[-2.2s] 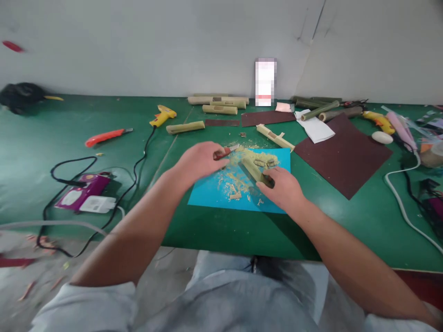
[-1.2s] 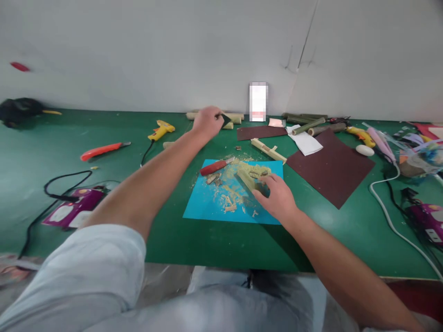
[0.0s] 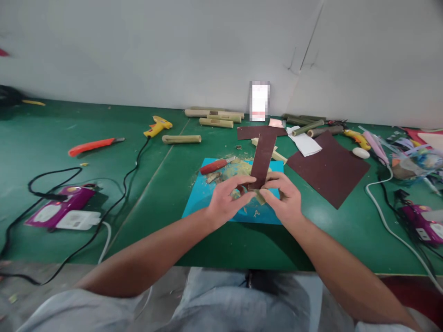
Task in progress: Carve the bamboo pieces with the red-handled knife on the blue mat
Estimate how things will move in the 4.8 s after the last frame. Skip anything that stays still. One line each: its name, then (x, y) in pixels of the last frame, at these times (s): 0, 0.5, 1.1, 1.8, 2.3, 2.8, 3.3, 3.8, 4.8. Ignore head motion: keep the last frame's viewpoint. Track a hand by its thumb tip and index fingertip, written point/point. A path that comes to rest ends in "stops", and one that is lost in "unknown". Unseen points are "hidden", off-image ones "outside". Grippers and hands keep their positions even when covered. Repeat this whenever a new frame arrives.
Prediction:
dark red sandpaper strip: (262, 159) (257, 162) (260, 163) (262, 163) (261, 164) (253, 162) (254, 162) (251, 163) (245, 165)
left hand: (253, 190)/(256, 181) (250, 187)/(246, 191) (251, 184)/(244, 176) (257, 187)/(251, 188) (254, 188)/(244, 197) (250, 185)/(239, 195) (252, 187)/(239, 197) (250, 185)/(242, 196) (251, 184)/(242, 195)
right hand: (262, 190)/(263, 192) (259, 191)/(263, 189) (260, 187)/(269, 169) (263, 186)/(266, 173) (261, 186)/(263, 173) (256, 189)/(258, 188) (256, 190)/(266, 197) stops

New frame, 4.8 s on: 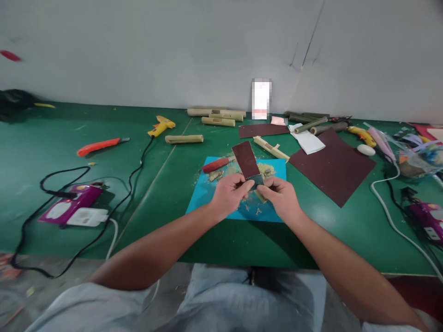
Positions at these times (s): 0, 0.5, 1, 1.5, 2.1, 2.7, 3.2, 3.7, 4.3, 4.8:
dark red sandpaper strip: (247, 162) (245, 163) (243, 165) (245, 173) (248, 172) (238, 172) (208, 150) (182, 151) (190, 150) (190, 150)
small sandpaper piece: hidden hidden hidden hidden hidden hidden (276, 176) (273, 176) (256, 179) (260, 182)
left hand: (253, 182)/(244, 193) (249, 174)/(243, 187) (249, 176)/(246, 180) (250, 181)/(248, 183) (248, 172)/(242, 183) (251, 175)/(245, 188) (229, 156)/(225, 171) (216, 147)/(213, 154) (250, 180)/(250, 182) (259, 192)/(257, 186)
right hand: (258, 187)/(267, 194) (261, 184)/(265, 192) (262, 179)/(267, 180) (262, 184)/(261, 176) (262, 184)/(263, 190) (257, 185)/(264, 194) (271, 174)/(272, 182) (274, 171)/(273, 178) (259, 184)/(262, 177) (258, 189)/(264, 177)

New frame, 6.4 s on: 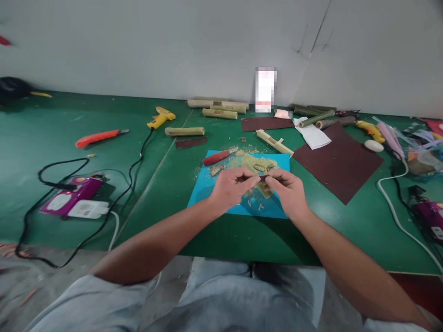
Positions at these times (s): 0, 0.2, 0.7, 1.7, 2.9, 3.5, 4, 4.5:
small sandpaper piece: (262, 177) (262, 177) (261, 178) (261, 178) (241, 169) (243, 171) (246, 169) (242, 171)
left hand: (258, 179)/(255, 185) (257, 179)/(253, 186) (256, 179)/(251, 187) (258, 181)/(256, 182) (244, 170)/(248, 166) stops
right hand: (266, 178)/(267, 179) (266, 178)/(266, 180) (261, 182)/(267, 185) (265, 179)/(269, 185) (262, 191)/(265, 189) stops

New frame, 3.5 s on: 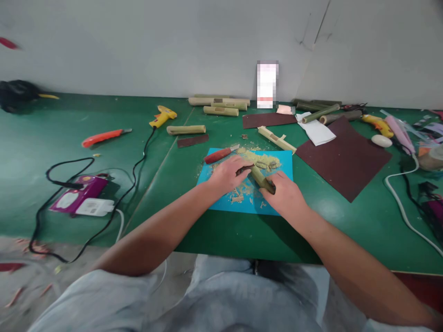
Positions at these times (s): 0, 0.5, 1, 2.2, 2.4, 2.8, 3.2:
small sandpaper piece: (244, 169) (248, 167) (244, 168) (247, 170) (243, 171) (245, 167) (260, 184)
left hand: (250, 170)/(253, 166) (249, 166)/(251, 166) (248, 168)/(252, 166) (249, 170)/(251, 166) (250, 173)/(252, 168) (250, 168)/(253, 169) (254, 176)/(257, 175)

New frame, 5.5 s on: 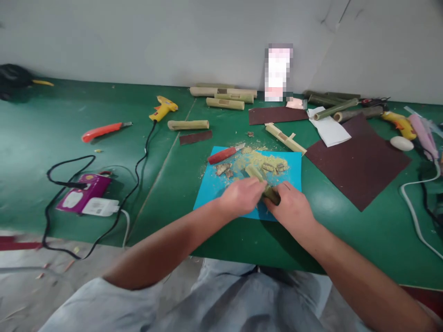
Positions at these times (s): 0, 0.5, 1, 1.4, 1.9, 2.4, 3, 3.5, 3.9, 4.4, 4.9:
small sandpaper piece: (266, 188) (250, 169) hidden hidden hidden hidden hidden (252, 172) (241, 168) stops
left hand: (259, 184)/(260, 183) (251, 172)/(254, 171) unknown

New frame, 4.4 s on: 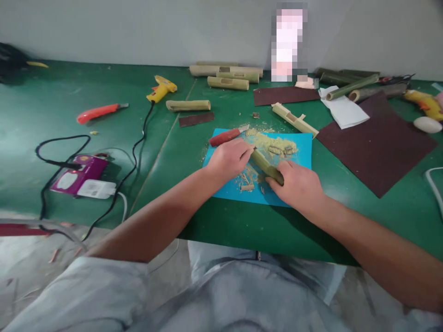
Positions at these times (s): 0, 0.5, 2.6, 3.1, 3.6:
left hand: (257, 158)/(258, 162) (252, 150)/(255, 150) (261, 159)/(264, 161) (260, 160)/(263, 161) (260, 159)/(258, 166)

